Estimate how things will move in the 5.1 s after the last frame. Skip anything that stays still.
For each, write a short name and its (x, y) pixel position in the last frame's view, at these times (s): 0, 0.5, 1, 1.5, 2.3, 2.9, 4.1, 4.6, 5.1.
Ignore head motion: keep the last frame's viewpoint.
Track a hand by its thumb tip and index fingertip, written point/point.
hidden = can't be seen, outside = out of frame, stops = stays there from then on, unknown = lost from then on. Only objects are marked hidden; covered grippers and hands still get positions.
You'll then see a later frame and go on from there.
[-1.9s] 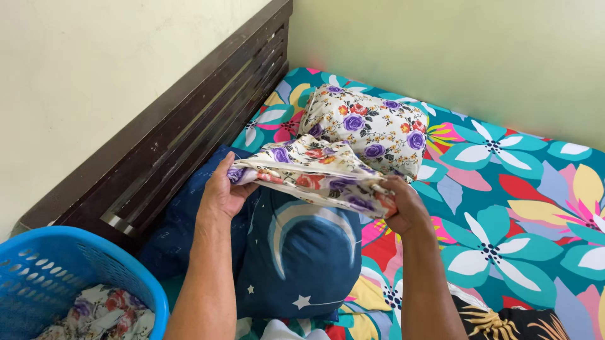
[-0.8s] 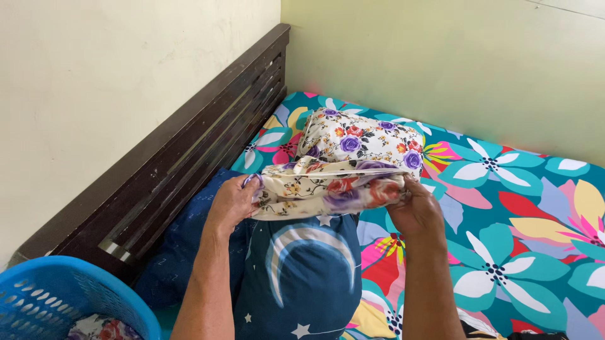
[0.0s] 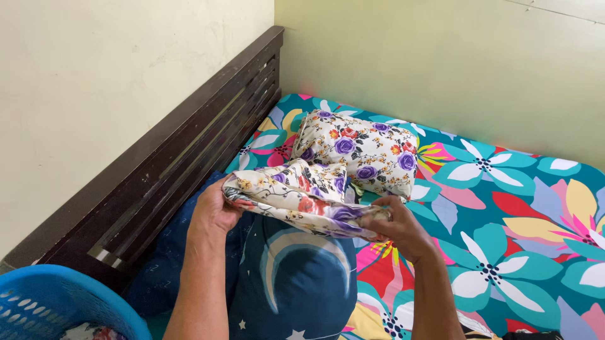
white floral pillowcase: (304, 196) (306, 200) (307, 204) (301, 202) (316, 201) (313, 201) (310, 205) (306, 206) (307, 200)
left hand: (232, 172)/(247, 174) (233, 173)/(242, 177) (231, 174)/(240, 174) (217, 177)/(226, 173) (258, 212)/(263, 202) (245, 191)/(246, 192) (244, 201)/(259, 208) (221, 186)/(239, 182) (245, 192)/(246, 177)
right hand: (368, 217)/(374, 205) (385, 197)/(378, 199) (379, 196)/(364, 197) (356, 238)/(355, 208) (405, 184)/(390, 177) (394, 183)/(382, 180) (397, 207)/(385, 199) (383, 203)/(370, 203) (369, 213)/(382, 197)

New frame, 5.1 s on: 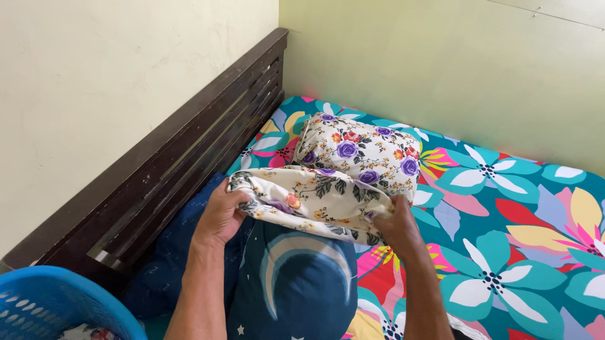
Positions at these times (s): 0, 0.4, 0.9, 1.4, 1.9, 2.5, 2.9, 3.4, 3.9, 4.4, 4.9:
white floral pillowcase: (310, 203) (311, 203) (310, 211) (306, 210) (311, 212) (307, 206) (303, 206) (307, 218) (309, 220) (312, 225) (313, 232)
left hand: (249, 194)/(250, 179) (248, 188)/(247, 192) (241, 195)/(250, 195) (238, 180)/(254, 180) (262, 238)/(259, 209) (236, 181)/(249, 183) (252, 187)/(268, 193) (232, 196)/(255, 208) (249, 198)/(266, 199) (254, 222)/(248, 218) (259, 231)/(269, 232)
right hand: (372, 217)/(385, 201) (385, 204)/(382, 202) (389, 202)/(379, 195) (371, 224)/(369, 218) (394, 214)/(383, 212) (365, 212)/(355, 214) (378, 211)/(372, 212) (368, 217)/(355, 222) (364, 232)/(371, 225) (378, 228)/(373, 229) (380, 236)/(372, 233)

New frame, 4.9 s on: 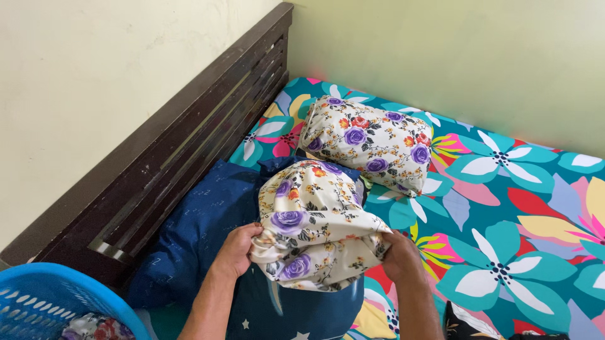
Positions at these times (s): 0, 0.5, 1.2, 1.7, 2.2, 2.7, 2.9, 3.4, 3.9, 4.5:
white floral pillowcase: (317, 227) (316, 215) (332, 101) (326, 132) (312, 202) (322, 215) (318, 223) (319, 221) (320, 223) (321, 228)
left hand: (260, 226)/(271, 227) (272, 224)/(271, 215) (274, 73)/(274, 78) (266, 143)/(268, 141) (258, 201)/(266, 194) (269, 203)/(279, 208) (262, 205)/(277, 213) (274, 217)/(281, 206) (278, 207)/(287, 207) (268, 212)/(275, 214)
right hand: (386, 230)/(377, 227) (379, 206)/(368, 212) (398, 68)/(393, 67) (384, 149)/(388, 142) (362, 215)/(364, 212) (381, 203)/(373, 200) (374, 211)/(360, 219) (367, 246)/(372, 226) (384, 219)/(377, 222) (378, 225)/(368, 225)

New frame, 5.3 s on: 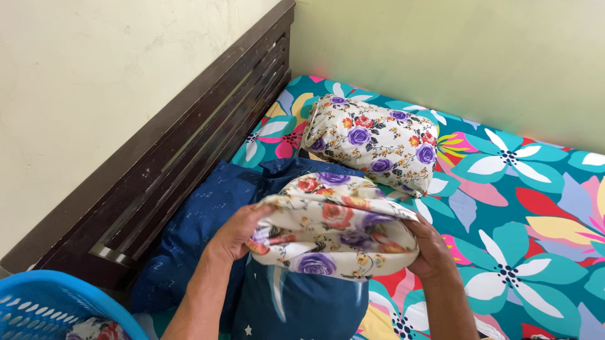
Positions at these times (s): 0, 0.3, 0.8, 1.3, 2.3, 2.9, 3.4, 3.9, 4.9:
white floral pillowcase: (331, 227) (330, 207) (346, 93) (294, 200) (302, 202) (300, 195) (298, 199) (295, 204) (280, 138)
blue moon-and-stars pillow: (304, 293) (304, 293) (304, 293) (304, 293) (304, 293) (304, 293) (296, 212) (294, 219) (314, 230)
left hand: (273, 204)/(287, 207) (257, 168)/(277, 173) (260, 54)/(284, 59) (252, 210)/(253, 211) (300, 234)/(282, 189) (289, 208)/(284, 203) (288, 211)/(282, 201) (270, 184)/(272, 184) (309, 170)/(303, 155)
right hand: (404, 216)/(393, 206) (400, 198)/(386, 199) (433, 77)/(425, 78) (350, 197)/(347, 198) (340, 220)/(352, 189) (336, 209)/(339, 194) (330, 215)/(325, 209) (337, 222)/(337, 209) (343, 264)/(336, 231)

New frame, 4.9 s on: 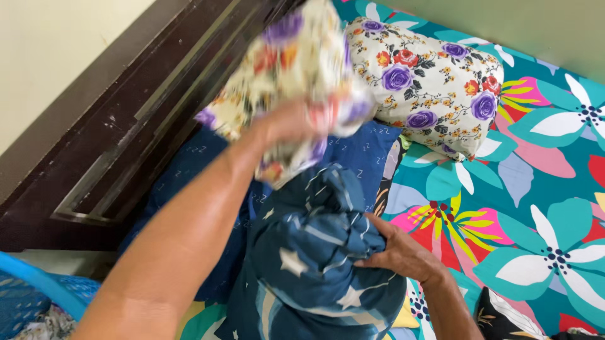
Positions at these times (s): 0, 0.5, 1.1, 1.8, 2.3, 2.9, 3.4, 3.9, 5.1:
white floral pillowcase: (288, 90) (295, 143) (290, 127) (281, 121) (262, 120) (252, 132) (266, 145) (269, 154) (297, 143)
blue moon-and-stars pillow: (317, 263) (301, 270) (305, 230) (295, 231) (299, 228) (301, 247) (312, 247) (321, 251) (306, 246)
left hand: (324, 137)/(318, 114) (285, 144)/(276, 143) (258, 148)/(260, 145) (243, 148)/(245, 138) (230, 180)/(224, 154) (269, 163)/(273, 153) (238, 206)/(240, 184) (258, 246)/(251, 229) (275, 198)/(259, 188)
right hand: (356, 266)/(351, 219) (369, 286)/(338, 243) (332, 200)/(303, 171) (283, 178)/(276, 152) (303, 159)/(313, 144) (286, 183)/(280, 169) (320, 161)/(321, 148) (327, 153)/(329, 142) (334, 174)/(335, 161)

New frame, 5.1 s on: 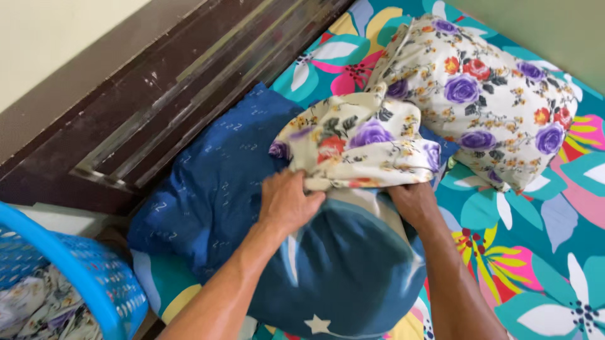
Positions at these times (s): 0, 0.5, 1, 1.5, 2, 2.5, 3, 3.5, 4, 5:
white floral pillowcase: (357, 142) (357, 140) (344, 130) (345, 147) (343, 141) (337, 148) (328, 150) (319, 147) (421, 63) (367, 114)
blue moon-and-stars pillow: (340, 250) (341, 250) (341, 253) (312, 249) (333, 254) (311, 251) (317, 256) (321, 251) (405, 203) (385, 212)
left hand: (322, 195)/(305, 181) (357, 172)/(372, 141) (374, 158)/(378, 138) (380, 196)/(385, 185) (349, 189)/(350, 168) (372, 226)/(368, 213) (290, 205)/(279, 181) (296, 210)/(269, 191) (365, 144)/(352, 119) (315, 177)/(313, 147)
right hand: (385, 182)/(387, 168) (391, 204)/(406, 178) (367, 201)/(372, 184) (374, 179)/(365, 172) (360, 217)/(386, 198) (370, 197)/(376, 192) (363, 196)/(395, 171) (358, 188)/(357, 175) (472, 117)/(478, 106) (352, 196)/(353, 170)

